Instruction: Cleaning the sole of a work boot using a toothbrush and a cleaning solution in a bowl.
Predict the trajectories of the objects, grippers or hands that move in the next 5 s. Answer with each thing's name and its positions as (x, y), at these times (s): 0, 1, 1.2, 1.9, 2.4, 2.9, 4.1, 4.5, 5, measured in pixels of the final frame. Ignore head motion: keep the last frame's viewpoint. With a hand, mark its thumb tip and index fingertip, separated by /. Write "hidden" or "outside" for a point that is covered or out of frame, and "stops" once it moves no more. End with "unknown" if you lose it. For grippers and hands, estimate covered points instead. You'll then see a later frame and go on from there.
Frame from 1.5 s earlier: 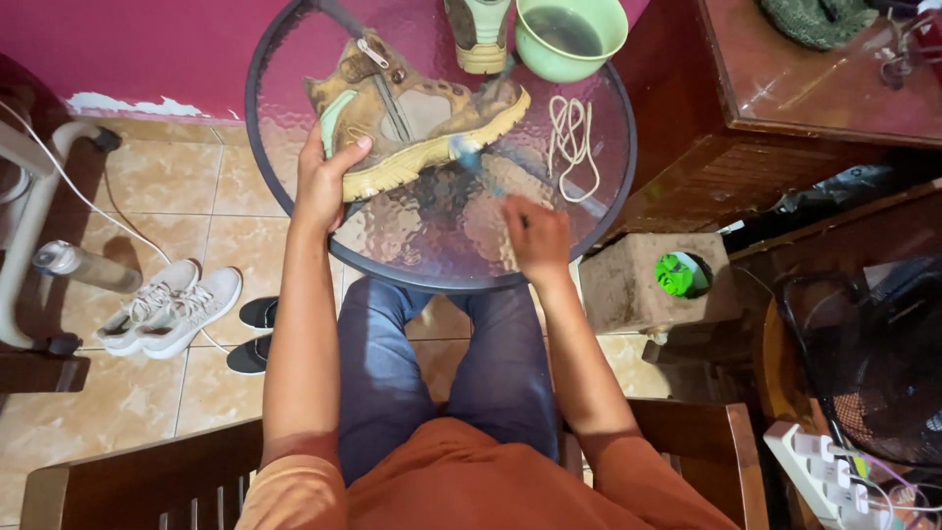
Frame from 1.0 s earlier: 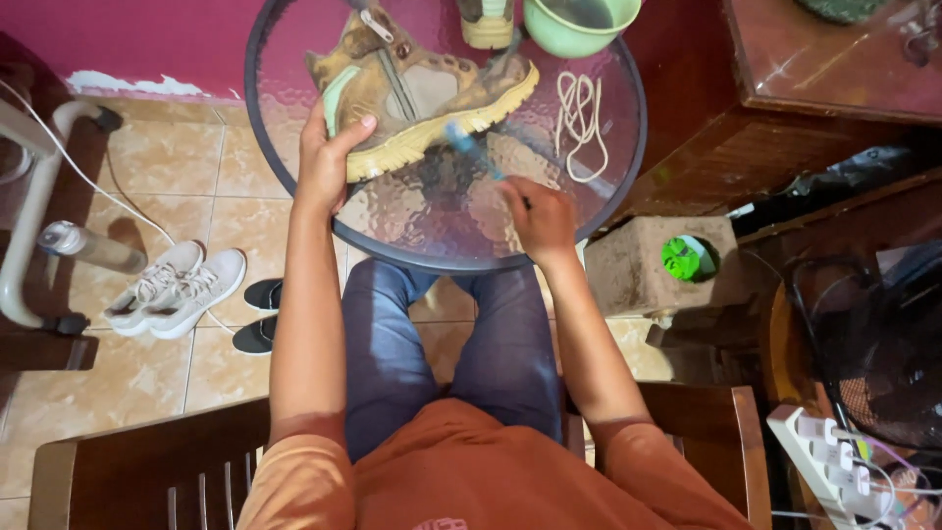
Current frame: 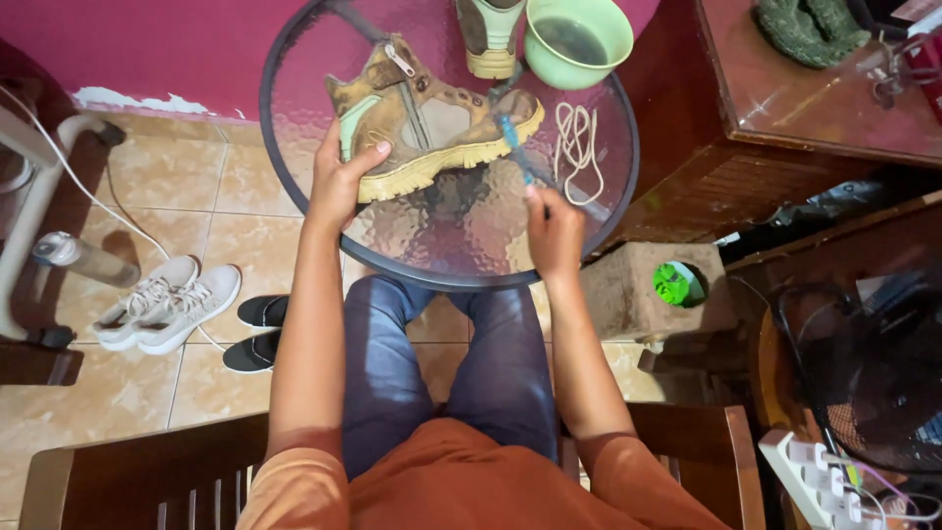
tan work boot with side zipper: (427, 124) (436, 138) (433, 136) (439, 139) (439, 136) (435, 135) (436, 138) (437, 130) (437, 142)
blue toothbrush: (520, 159) (493, 173) (520, 163) (570, 165) (558, 159) (540, 160) (501, 161) (527, 154) (514, 157)
left hand: (391, 145)/(360, 102) (395, 155)/(378, 110) (395, 157)/(377, 109) (392, 158)/(362, 105) (397, 156)/(357, 112) (396, 156)/(368, 106) (395, 155)/(362, 108) (394, 147)/(350, 113) (396, 157)/(374, 109)
right hand: (533, 192)/(526, 200) (511, 182)/(515, 178) (539, 170)/(544, 164) (587, 175)/(591, 173) (581, 163)/(583, 161) (564, 163)/(566, 160) (521, 164)/(530, 168) (542, 174)/(566, 210) (528, 183)/(551, 217)

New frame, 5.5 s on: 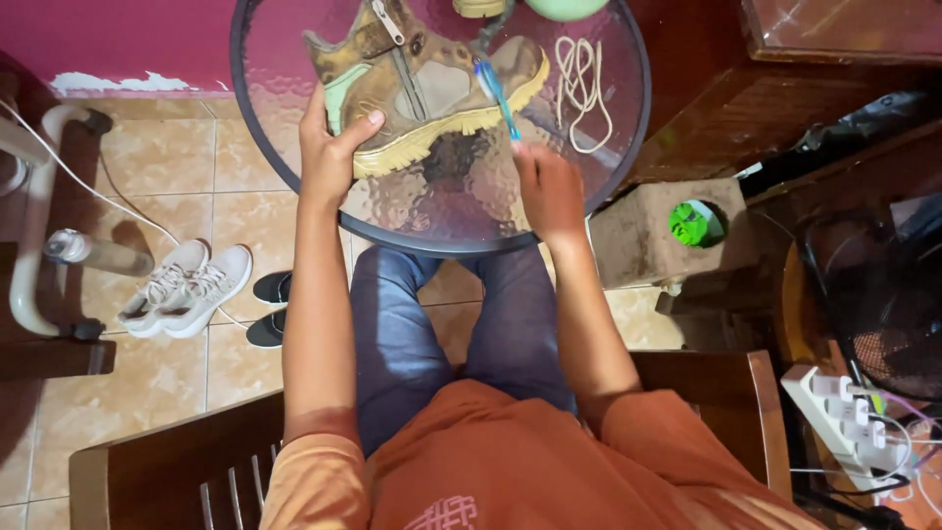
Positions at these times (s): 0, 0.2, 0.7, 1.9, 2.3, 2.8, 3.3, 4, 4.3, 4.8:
blue toothbrush: (505, 110) (507, 127) (492, 126) (502, 114) (493, 115) (480, 92) (486, 99) (480, 110) (465, 118) (480, 104)
left hand: (380, 114)/(354, 65) (382, 116)/(353, 65) (384, 119)/(355, 64) (395, 127)/(347, 60) (388, 121)/(344, 65) (391, 119)/(349, 67) (387, 117)/(340, 63) (378, 108)/(340, 67) (380, 108)/(337, 64) (382, 116)/(337, 65)
right hand: (518, 146)/(537, 180) (518, 158)/(527, 191) (506, 158)/(510, 186) (509, 146)/(513, 174) (498, 149)/(510, 178) (484, 129)/(499, 149) (493, 130)/(500, 127) (488, 144)/(488, 156) (472, 154)/(477, 169) (489, 142)/(487, 157)

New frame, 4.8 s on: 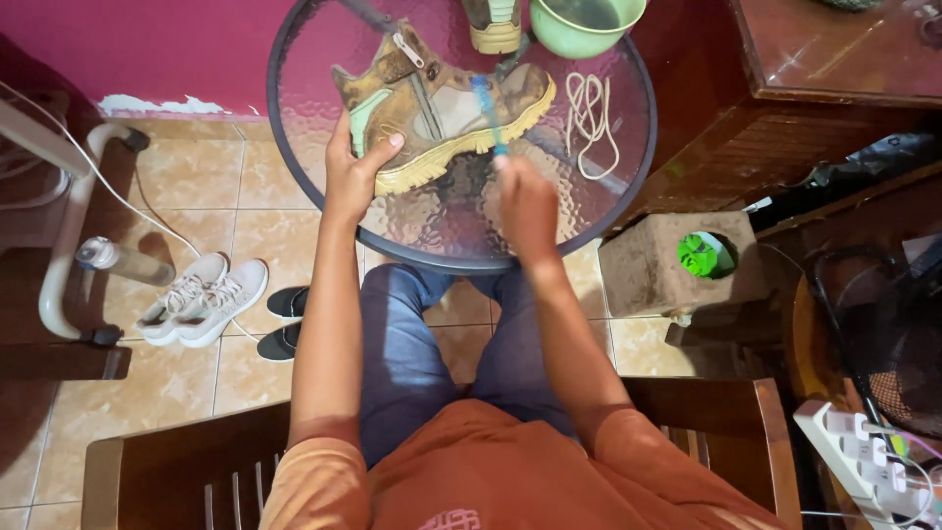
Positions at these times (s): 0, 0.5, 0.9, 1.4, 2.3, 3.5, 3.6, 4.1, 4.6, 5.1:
tan work boot with side zipper: (440, 109) (443, 114) (445, 119) (446, 123) (453, 127) (449, 103) (453, 107) (451, 106) (457, 112) (457, 117)
blue toothbrush: (495, 130) (490, 126) (481, 137) (489, 136) (502, 156) (493, 150) (466, 134) (476, 96) (475, 123) (473, 139)
left hand: (404, 137)/(365, 90) (405, 141)/(378, 96) (406, 143)/(377, 93) (413, 150)/(367, 88) (418, 166)/(358, 94) (432, 56)/(419, 63) (438, 64)/(456, 79) (447, 94)/(451, 51) (457, 117)/(466, 108) (458, 116)/(460, 113)
right hand: (501, 164)/(500, 178) (502, 160)/(496, 188) (495, 166)/(489, 196) (498, 173)/(502, 192) (510, 202)/(497, 197) (500, 196)/(498, 169) (482, 179)/(476, 148) (483, 141)/(485, 108) (477, 172)/(485, 135) (479, 186)/(485, 152)

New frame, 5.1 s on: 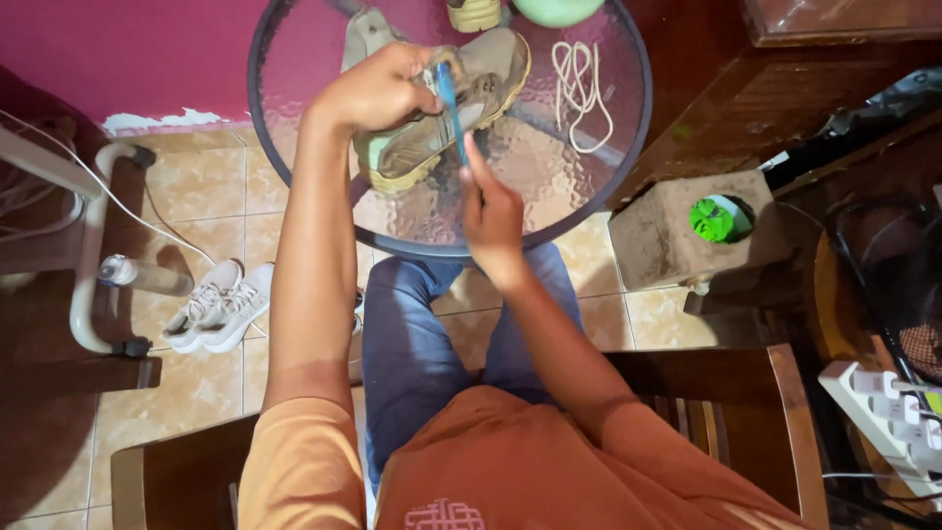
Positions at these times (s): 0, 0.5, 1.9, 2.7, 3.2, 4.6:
tan work boot with side zipper: (437, 106) (424, 99) (406, 79) (431, 103) (434, 109) (433, 101)
blue toothbrush: (456, 127) (456, 96) (441, 94) (468, 76) (476, 105) (459, 110)
left hand: (438, 104)/(439, 101) (428, 92)/(430, 87) (392, 70)/(386, 62) (441, 95)/(447, 76) (440, 105)/(448, 82) (433, 98)/(434, 78)
right hand: (467, 175)/(470, 139) (467, 147)/(467, 110) (449, 145)/(450, 107) (482, 129)/(480, 92) (489, 158)/(489, 122) (476, 156)/(471, 122)

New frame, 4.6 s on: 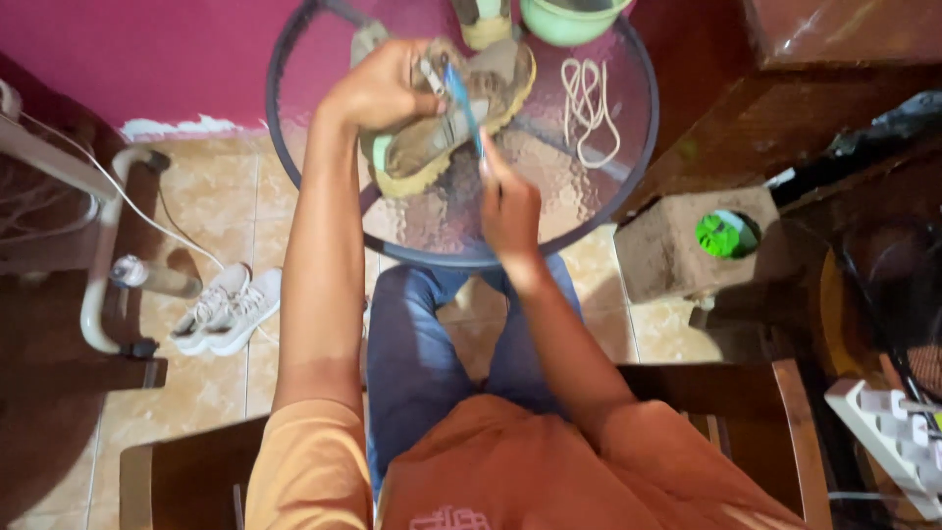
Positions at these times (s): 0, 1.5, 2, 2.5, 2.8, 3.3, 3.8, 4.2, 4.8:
tan work boot with side zipper: (446, 112) (446, 107) (436, 104) (434, 97) (435, 101) (441, 111) (443, 106) (427, 111) (430, 122)
blue toothbrush: (471, 121) (464, 127) (461, 121) (454, 131) (482, 108) (486, 106) (496, 111) (516, 117) (495, 169)
left hand: (446, 109)/(448, 90) (431, 93)/(452, 38) (420, 91)/(439, 37) (406, 83)/(422, 22) (412, 86)/(438, 30) (425, 99)/(443, 77) (420, 94)/(426, 79) (388, 89)/(403, 83) (438, 138)/(463, 123)
right hand: (486, 166)/(482, 133) (469, 176)/(471, 141) (472, 165)/(469, 131) (482, 168)/(467, 141) (492, 149)/(493, 118) (491, 152)/(494, 118) (505, 156)/(506, 123) (525, 162)/(524, 132) (508, 215)/(505, 173)

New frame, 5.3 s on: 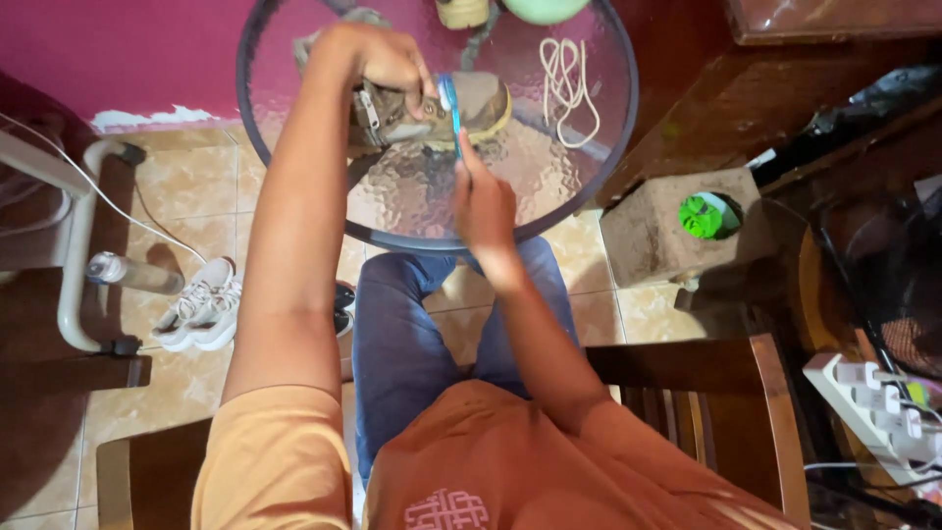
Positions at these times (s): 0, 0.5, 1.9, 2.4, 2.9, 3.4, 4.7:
blue toothbrush: (456, 125) (448, 125) (447, 115) (447, 116) (443, 126) (447, 111) (476, 156)
left hand: (421, 121)/(438, 101) (423, 113)/(424, 105) (423, 113)/(428, 94) (421, 113)/(424, 100) (422, 113)/(426, 93) (421, 110)/(427, 91) (418, 108)/(428, 84)
right hand: (463, 166)/(461, 130) (459, 182)/(454, 135) (451, 159)/(451, 122) (455, 159)/(454, 121) (451, 175)/(450, 134) (454, 152)/(452, 115) (495, 198)/(483, 168)

